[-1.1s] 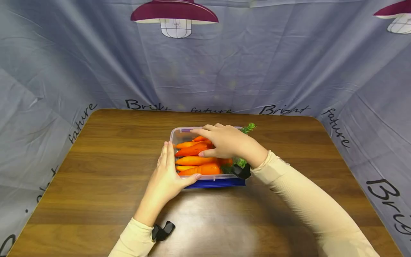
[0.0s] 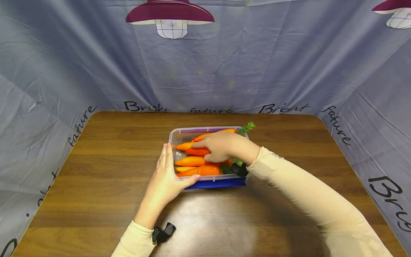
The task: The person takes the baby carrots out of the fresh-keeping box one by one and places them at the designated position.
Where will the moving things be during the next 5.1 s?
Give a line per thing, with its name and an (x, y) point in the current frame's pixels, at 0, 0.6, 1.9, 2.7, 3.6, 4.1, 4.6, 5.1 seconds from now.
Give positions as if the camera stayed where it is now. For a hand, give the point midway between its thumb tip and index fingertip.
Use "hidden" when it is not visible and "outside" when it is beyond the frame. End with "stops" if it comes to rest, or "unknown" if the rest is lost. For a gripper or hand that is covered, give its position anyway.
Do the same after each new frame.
red-orange toy carrot: (202, 151) (238, 136) (261, 138) (259, 141) (262, 151) stops
right hand: (201, 152) (236, 134) (261, 134) (257, 137) (240, 120) (222, 137) stops

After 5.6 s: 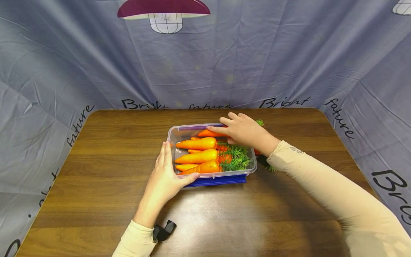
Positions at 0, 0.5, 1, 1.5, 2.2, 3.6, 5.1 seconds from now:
orange toy carrot: (216, 133) (228, 125) (265, 121) (272, 133) (269, 134) (276, 140) (276, 140)
right hand: (222, 136) (231, 124) (265, 118) (273, 130) (271, 131) (238, 116) (195, 144)

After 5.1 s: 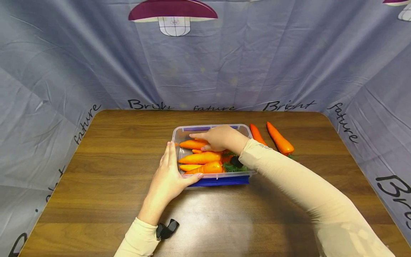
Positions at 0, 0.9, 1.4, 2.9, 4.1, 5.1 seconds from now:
orange toy carrot: (198, 144) (199, 143) (203, 140) (271, 134) (275, 142) (269, 139)
right hand: (199, 144) (199, 143) (201, 140) (266, 130) (274, 138) (271, 137)

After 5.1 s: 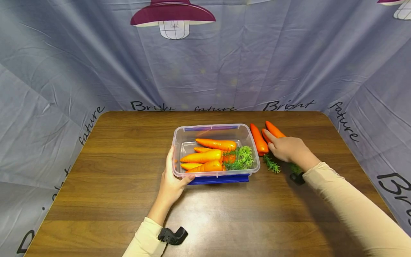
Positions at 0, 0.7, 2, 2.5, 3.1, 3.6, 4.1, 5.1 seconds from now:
orange toy carrot: (268, 138) (266, 138) (275, 145) stops
right hand: (271, 137) (269, 138) (212, 143) (203, 153) stops

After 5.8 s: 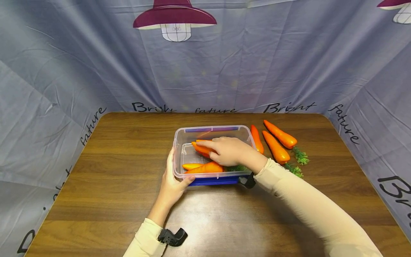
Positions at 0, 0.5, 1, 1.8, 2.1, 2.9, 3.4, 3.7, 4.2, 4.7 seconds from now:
light orange toy carrot: (205, 151) (221, 141) (252, 140) (309, 145) (313, 145) (307, 146) (304, 145) (303, 145) (300, 144) hidden
right hand: (206, 147) (222, 140) (254, 137) (308, 138) (314, 139) (305, 137) (301, 133) (300, 132) (302, 129) (282, 118)

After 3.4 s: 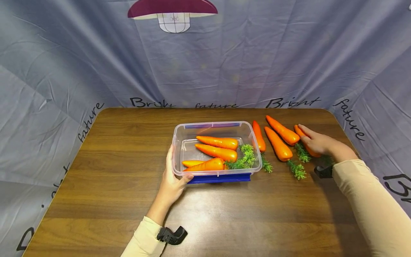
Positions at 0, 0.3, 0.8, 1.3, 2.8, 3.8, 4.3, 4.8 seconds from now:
orange toy carrot: (207, 166) (207, 166) (207, 166) (207, 166) (205, 166) (212, 164) (220, 154) (269, 151)
right hand: (304, 129) (304, 129) (305, 126) (286, 114) (205, 161) (212, 163) (219, 154) (269, 149)

